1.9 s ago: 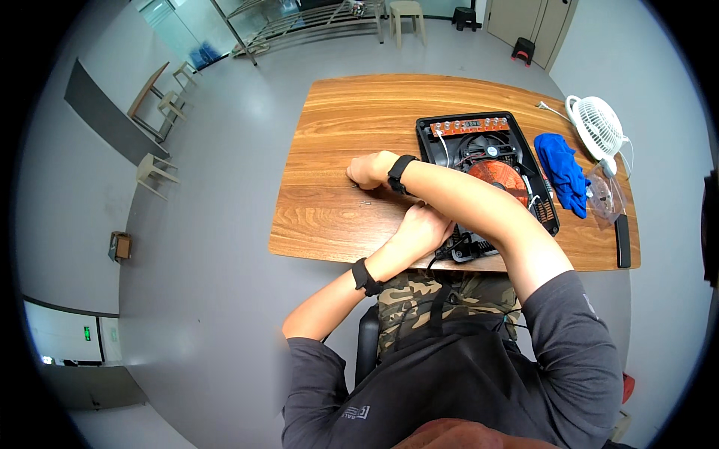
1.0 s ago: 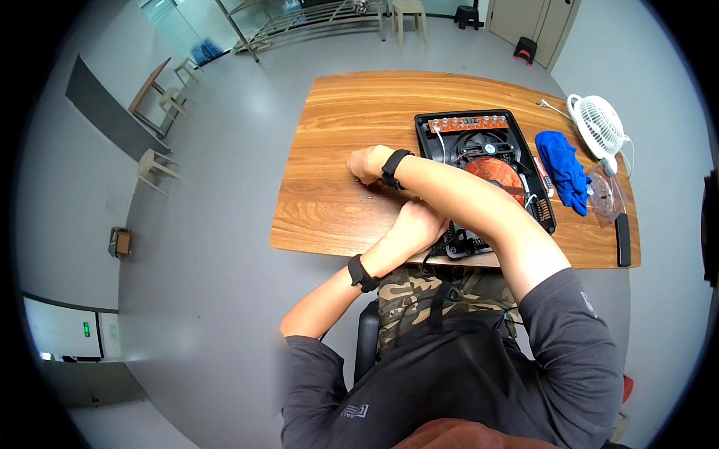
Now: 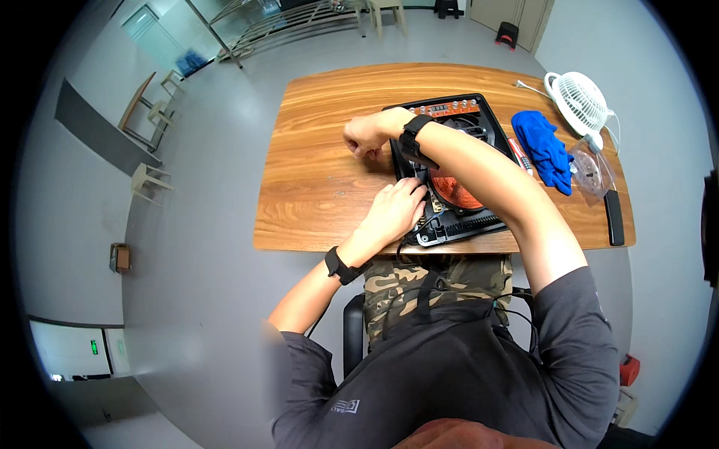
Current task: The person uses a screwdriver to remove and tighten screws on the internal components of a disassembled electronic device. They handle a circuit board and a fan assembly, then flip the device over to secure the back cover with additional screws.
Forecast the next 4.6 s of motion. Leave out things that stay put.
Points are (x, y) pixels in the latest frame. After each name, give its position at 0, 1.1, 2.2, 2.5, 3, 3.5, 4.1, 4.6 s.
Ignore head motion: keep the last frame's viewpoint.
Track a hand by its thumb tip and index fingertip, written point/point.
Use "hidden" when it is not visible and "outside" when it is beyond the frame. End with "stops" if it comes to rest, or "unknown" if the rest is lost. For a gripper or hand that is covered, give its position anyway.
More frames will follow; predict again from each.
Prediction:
left hand: (422, 205)/(423, 190) (425, 206)/(421, 200) (469, 151)/(466, 144) (456, 132)/(452, 125) (415, 133)/(415, 119) (475, 115)/(469, 106) (454, 118)/(450, 115) (442, 130)/(442, 127)
right hand: (359, 156)/(361, 153) (346, 184)/(341, 183) (522, 126)/(523, 126) (503, 115)/(507, 116) (469, 105)/(469, 104) (472, 110)/(471, 111) (493, 119)/(495, 122) (507, 161)/(512, 160)

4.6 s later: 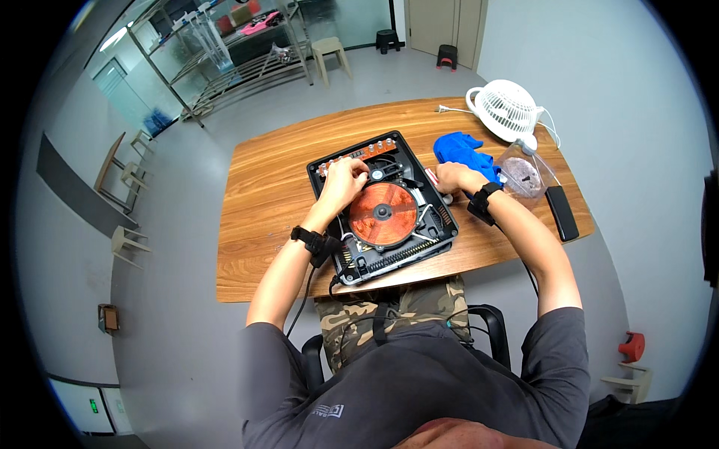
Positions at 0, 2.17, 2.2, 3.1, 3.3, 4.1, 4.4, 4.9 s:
red and white handled screwdriver: (438, 185) (412, 155) (411, 156) (411, 156) (413, 156) (413, 158) (417, 157) (416, 148)
left hand: (363, 174)/(363, 170) (364, 176)/(363, 166) (364, 176)/(363, 166) (364, 177)/(363, 169) (364, 177)/(363, 169) (366, 178)/(366, 171) (371, 178)/(372, 170) (376, 174)/(377, 164)
right hand: (437, 187)/(444, 185) (414, 163)/(418, 152) (414, 163)/(418, 152) (413, 164)/(418, 155) (415, 164)/(420, 155) (413, 164)/(420, 154) (418, 160)/(425, 154) (421, 143)/(426, 143)

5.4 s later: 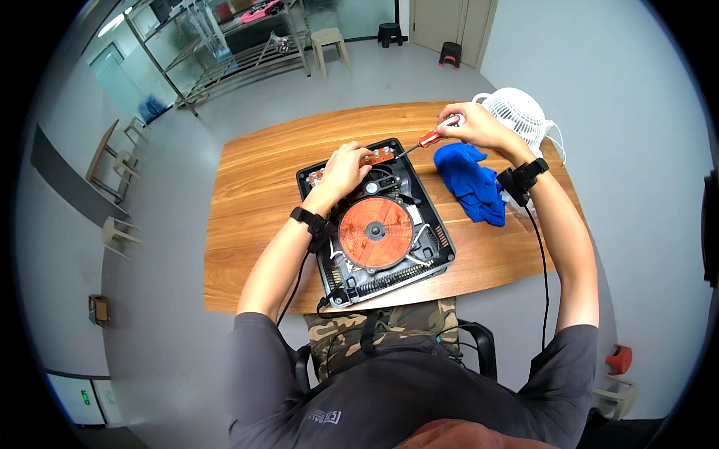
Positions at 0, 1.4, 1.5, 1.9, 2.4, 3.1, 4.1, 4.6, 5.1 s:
red and white handled screwdriver: (434, 135) (409, 125) (408, 125) (403, 126) (398, 126) (402, 125) (397, 128) stops
right hand: (438, 131)/(442, 129) (406, 121)/(412, 109) (406, 121)/(411, 109) (395, 121)/(403, 110) (386, 111)/(401, 105) (396, 109)/(397, 104) (389, 119)/(394, 105) (386, 108)/(397, 103) (386, 106)/(399, 103)

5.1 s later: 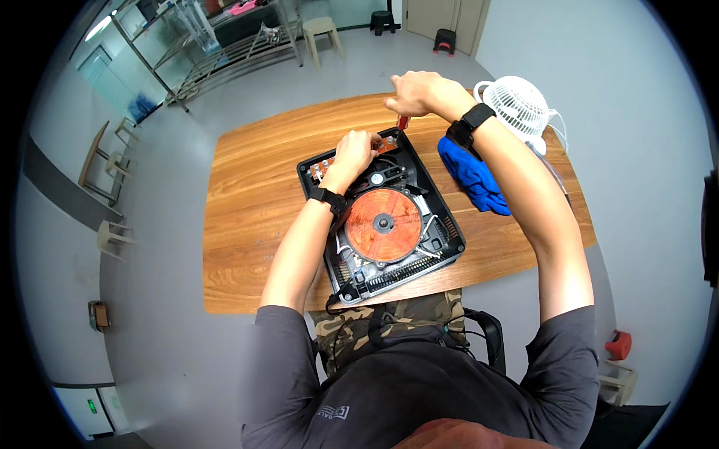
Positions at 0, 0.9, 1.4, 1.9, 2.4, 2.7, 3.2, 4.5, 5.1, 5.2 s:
left hand: (375, 154)/(377, 141) (375, 154)/(377, 140) (375, 153)/(378, 139) (375, 153)/(379, 140) (375, 153)/(377, 140) (375, 153)/(377, 140) (380, 150)/(382, 140) (261, 248)/(261, 241) (267, 256)/(264, 251) (267, 256)/(264, 252)
right hand: (389, 93)/(402, 90) (388, 100)/(400, 103) (389, 102)/(393, 96) (395, 107)/(393, 95) (394, 112)/(404, 106) (396, 114)/(411, 118) (406, 114)/(418, 116) (395, 113)/(407, 115) (401, 114)/(412, 114) (400, 115)/(409, 116)

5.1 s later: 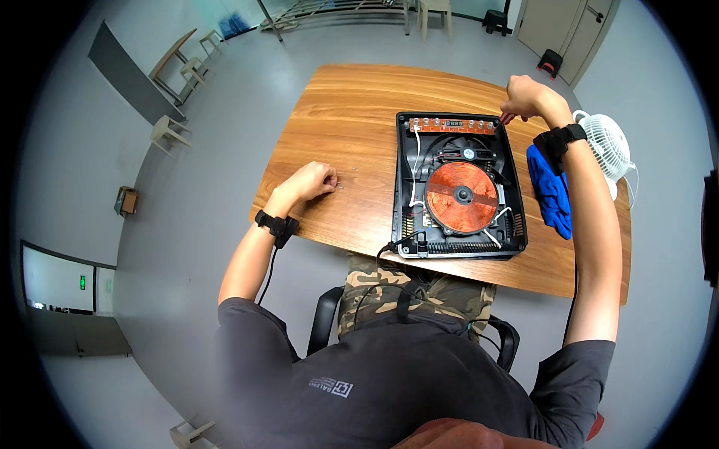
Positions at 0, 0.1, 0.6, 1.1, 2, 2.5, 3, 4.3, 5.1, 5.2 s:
red and white handled screwdriver: (507, 117) (505, 117) (504, 118) (502, 118) (500, 123) (486, 124) (488, 126) (508, 129) (525, 95) (521, 96)
small metal screw: (337, 186) (337, 186) (338, 187) (334, 187) (449, 141) (446, 143) (447, 143) (462, 150) (500, 118) (496, 120)
left hand: (332, 188)/(330, 184) (331, 189)/(330, 184) (331, 190)/(333, 184) (332, 185)/(329, 182) (442, 142)/(448, 134) (442, 148)/(448, 138) (441, 148)/(446, 141) (457, 155)/(461, 144) (464, 133)/(472, 122) (464, 135)/(472, 125)
right hand: (508, 106)/(516, 111) (507, 107)/(513, 111) (507, 108)/(511, 114) (503, 111)/(510, 112) (500, 116)/(512, 119) (486, 118)/(498, 118) (485, 120)/(498, 119) (515, 124)/(521, 129) (523, 80)/(534, 86) (519, 82)/(530, 87)

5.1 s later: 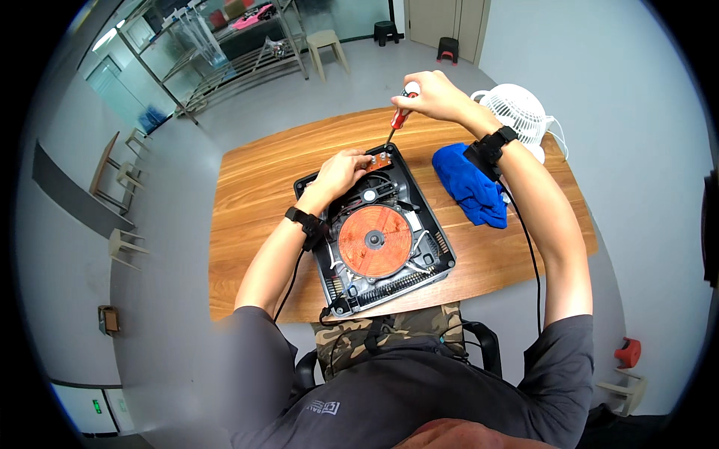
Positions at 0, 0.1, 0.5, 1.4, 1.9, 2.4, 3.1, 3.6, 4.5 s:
red and white handled screwdriver: (401, 114) (398, 117) (394, 121) (381, 123) (379, 125) (382, 126) (389, 128) (387, 130) (380, 124)
right hand: (392, 101)/(409, 99) (390, 105)/(406, 102) (385, 109)/(399, 103) (365, 111)/(389, 113) (362, 109)/(372, 102) (368, 108)/(387, 109) (383, 116)/(390, 105) (380, 115)/(387, 109) (372, 110)/(377, 101)

